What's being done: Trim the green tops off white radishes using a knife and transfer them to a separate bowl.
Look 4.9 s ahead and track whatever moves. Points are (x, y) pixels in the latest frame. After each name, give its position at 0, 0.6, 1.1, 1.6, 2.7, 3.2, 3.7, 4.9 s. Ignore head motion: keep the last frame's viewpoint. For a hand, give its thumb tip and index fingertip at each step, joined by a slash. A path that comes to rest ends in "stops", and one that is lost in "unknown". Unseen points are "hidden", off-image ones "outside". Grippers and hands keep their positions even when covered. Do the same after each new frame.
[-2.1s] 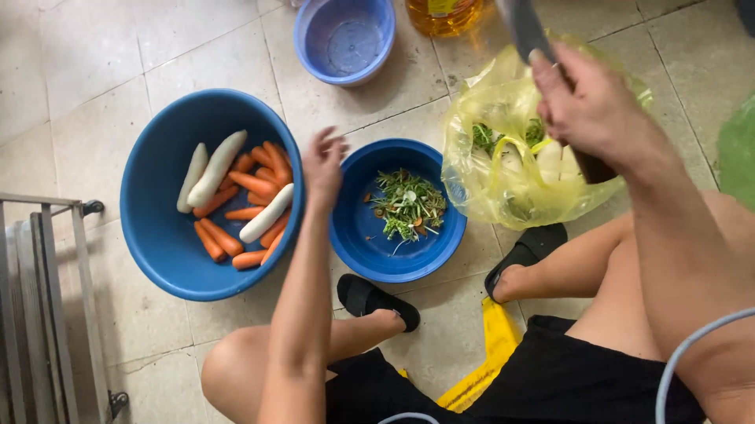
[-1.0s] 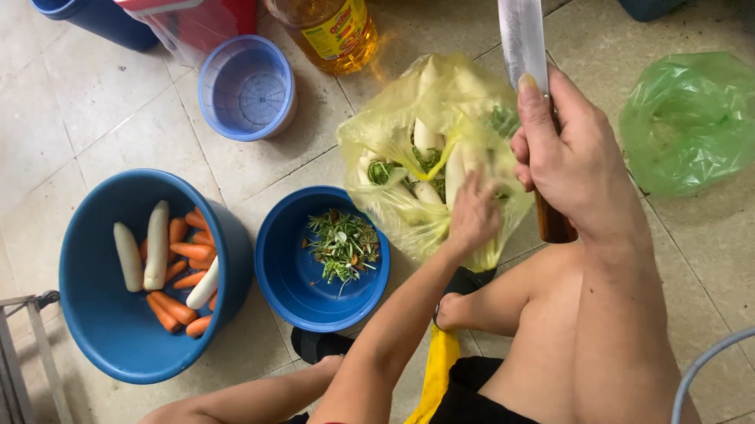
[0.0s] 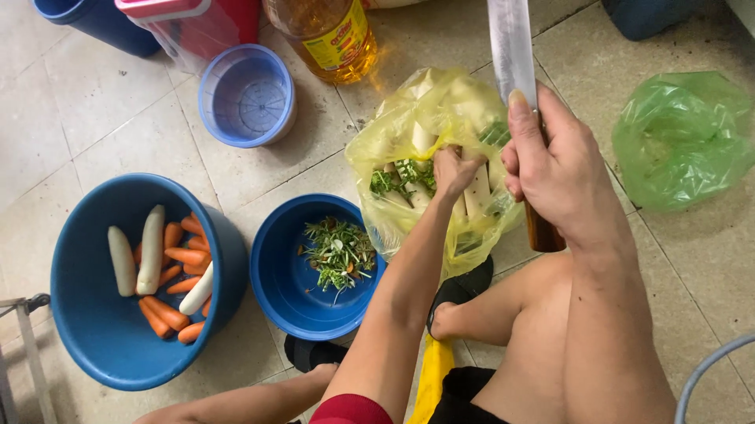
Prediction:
kitchen knife with wooden handle: (521, 104) (466, 114) (282, 244) (251, 304) (315, 252) (295, 262) (253, 304) (250, 306)
white radish: hidden (412, 191) (250, 260) (259, 298) (318, 295) (328, 306) (270, 307) (259, 294)
left hand: (485, 156)/(462, 146) (402, 208)/(391, 186) (232, 287)/(225, 282) (244, 330)/(235, 313) (285, 376)/(258, 341) (280, 336)/(307, 305) (266, 325)/(246, 311) (249, 333)/(234, 317)
right hand: (511, 98)/(495, 98) (452, 128)/(454, 109) (303, 294)/(299, 238) (291, 349)/(290, 312) (299, 270)/(314, 254) (272, 307)/(294, 280) (287, 335)/(291, 307) (281, 336)/(276, 304)

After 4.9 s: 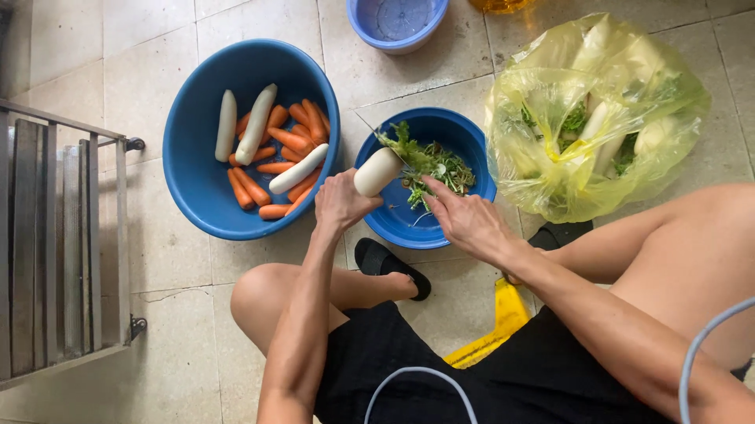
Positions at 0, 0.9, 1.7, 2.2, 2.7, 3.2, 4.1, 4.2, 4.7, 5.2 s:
kitchen knife with wooden handle: (407, 168) (434, 178) (448, 195) (557, 66) outside outside (641, 50) (571, 92) (419, 174) (414, 174)
white radish: (363, 186) (295, 188) (270, 162) stops
white radish: hidden hidden hidden hidden hidden hidden (413, 134) (393, 155) (364, 199) (370, 201)
left hand: (380, 202)/(365, 186) (287, 172)/(294, 173) (418, 173)/(422, 168) (479, 83)/(470, 74) (601, 122)/(600, 104) (631, 151)/(619, 132) (422, 107)/(416, 107) (408, 140)/(399, 139) (386, 203)/(376, 188) (384, 211)/(375, 193)
right hand: (432, 204)/(429, 176) (451, 204)/(451, 189) (462, 216)/(448, 200) (562, 96)/(563, 70) outside outside (629, 61)/(631, 21) (560, 111)/(556, 72) (447, 211)/(443, 187) (434, 199)/(431, 182)

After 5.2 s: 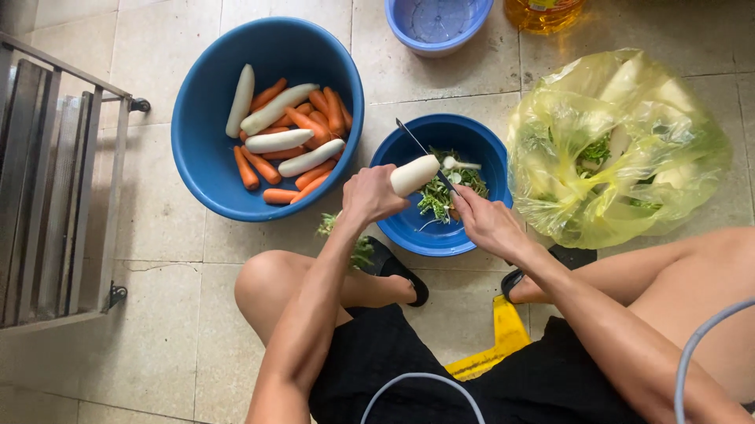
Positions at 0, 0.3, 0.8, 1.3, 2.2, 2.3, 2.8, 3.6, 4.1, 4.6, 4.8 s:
kitchen knife with wooden handle: (439, 171) (468, 165) (536, 122) (464, 155) (441, 179) (443, 182) (438, 179) (591, 81) outside outside outside
white radish: (387, 192) (368, 157) (431, 200) (367, 195) (373, 183) (372, 185) (377, 191) (287, 136) (286, 142) stops
yellow plastic bag of radishes: (616, 147) (616, 147) (616, 147) (616, 147) (616, 147) (616, 147) (616, 147) (616, 147) (602, 142) (586, 142) (617, 153)
left hand: (401, 205)/(393, 185) (386, 138)/(377, 148) (336, 149)/(440, 151) (389, 196)/(381, 179) (402, 186)/(387, 169) (402, 186)/(386, 167) (404, 192)/(390, 173) (291, 110)/(283, 117) (584, 139)/(591, 109) (595, 113)/(572, 126) (584, 145)/(600, 162)
right hand: (457, 199)/(454, 182) (456, 188)/(457, 184) (503, 160)/(514, 149) (469, 198)/(475, 159) (460, 217)/(459, 191) (462, 219)/(460, 192) (448, 202)/(448, 184) (594, 101)/(580, 101) outside outside outside

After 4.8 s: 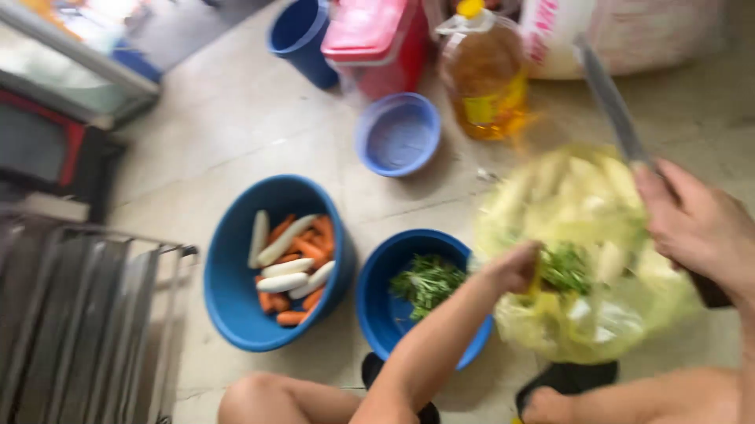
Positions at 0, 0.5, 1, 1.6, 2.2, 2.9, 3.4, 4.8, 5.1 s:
kitchen knife with wooden handle: (635, 153) (588, 170) (613, 156) outside outside outside (749, 183) hidden hidden
white radish: hidden hidden (532, 262) (532, 262) (532, 262) (532, 262) (510, 262) outside (227, 406)
yellow plastic bag of radishes: (580, 250) (568, 252) (576, 240) (570, 239) (556, 234) (565, 239) stops
left hand: (549, 243)/(571, 257) (553, 252)/(519, 247) (565, 138)/(580, 125) (463, 217)/(482, 228) (522, 166)/(506, 149) (534, 293)/(534, 258) (522, 276)/(488, 263) (388, 367)/(358, 319) (383, 343)/(357, 294)
right hand: (637, 176)/(628, 176) (591, 190)/(595, 182) (613, 171)/(617, 163) outside outside outside outside unknown

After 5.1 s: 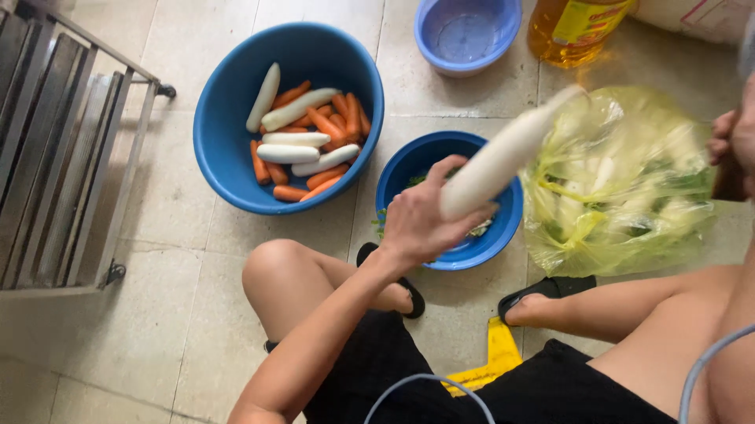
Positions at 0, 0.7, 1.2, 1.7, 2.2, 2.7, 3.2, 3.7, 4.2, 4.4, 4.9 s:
kitchen knife with wooden handle: hidden (544, 125) (462, 169) (456, 187) (523, 154) (519, 138) (463, 178) (470, 172) (466, 180) (462, 170) (464, 189)
white radish: (484, 177) (411, 167) (392, 180) (408, 192) (432, 179) (452, 217) (409, 189) (412, 182) (407, 178) (415, 181) (402, 185)
left hand: (486, 213)/(467, 155) (437, 161)/(425, 155) (410, 196)/(396, 178) (420, 207)/(407, 192) (423, 188)/(425, 167) (463, 242)/(453, 226) (418, 209)/(405, 189) (417, 205)/(406, 184) (413, 203)/(402, 183) (415, 208)/(403, 187) (409, 207)/(400, 189)

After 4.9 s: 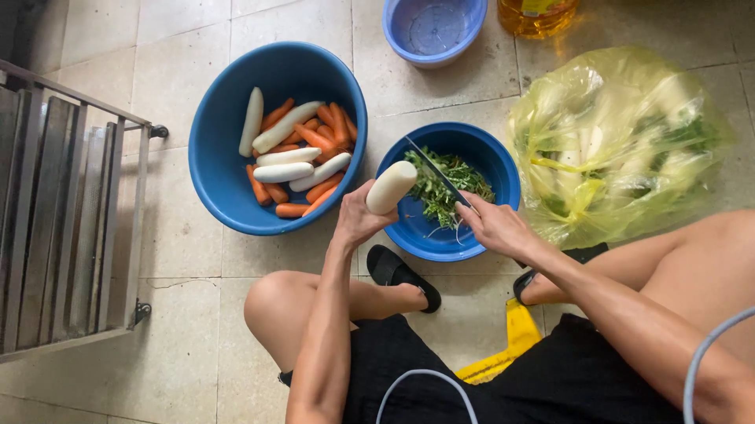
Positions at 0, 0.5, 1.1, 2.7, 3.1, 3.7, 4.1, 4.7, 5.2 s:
kitchen knife with wooden handle: (448, 185) (487, 150) outside (754, 43) outside outside (695, 62) (441, 175) (437, 180)
white radish: (383, 194) (311, 162) (290, 140) stops
white radish: hidden hidden hidden (551, 139) (559, 157) (554, 117) (465, 214) (365, 201) (357, 204)
yellow plastic bag of radishes: (616, 144) (616, 144) (616, 144) (601, 149) (596, 150) (594, 142) (597, 149) stops
left hand: (397, 212)/(385, 195) (287, 149)/(287, 151) (591, 136)/(631, 114) (568, 160)/(549, 151) (574, 150)/(558, 147) (560, 83)/(559, 104) (498, 206)/(490, 210) (388, 215)/(376, 196) (384, 216)/(372, 194)
right hand: (460, 209)/(458, 191) (491, 163)/(492, 146) outside/(749, 26) (724, 119)/(708, 152) outside outside (681, 86)/(689, 73) (462, 219)/(461, 189) (458, 218)/(456, 190)

